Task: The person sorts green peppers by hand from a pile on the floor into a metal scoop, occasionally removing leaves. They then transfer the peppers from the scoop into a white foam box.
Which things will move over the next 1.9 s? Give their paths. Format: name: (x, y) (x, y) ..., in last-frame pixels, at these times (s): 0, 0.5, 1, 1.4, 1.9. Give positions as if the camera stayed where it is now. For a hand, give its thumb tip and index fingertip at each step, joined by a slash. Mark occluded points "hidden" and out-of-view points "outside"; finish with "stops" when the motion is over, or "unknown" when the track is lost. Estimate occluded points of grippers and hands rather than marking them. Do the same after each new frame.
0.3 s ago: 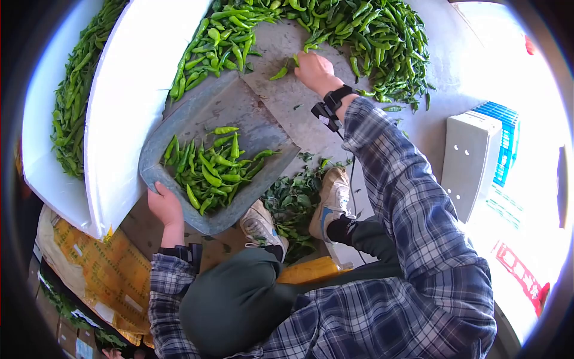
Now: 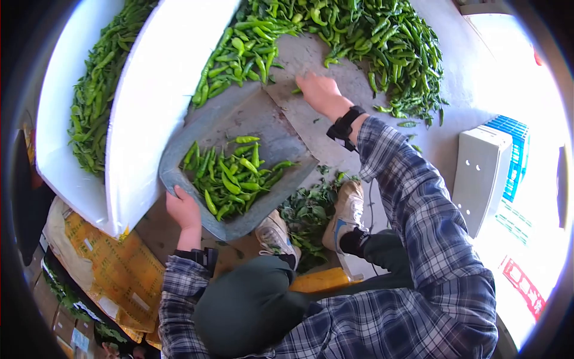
handful of green peppers: hidden hidden (330, 67) (313, 120) (313, 120)
right hand: (307, 88)/(305, 82) (324, 66)/(327, 54) (323, 86)/(327, 59) (357, 106)/(356, 99) (316, 94)/(311, 85)

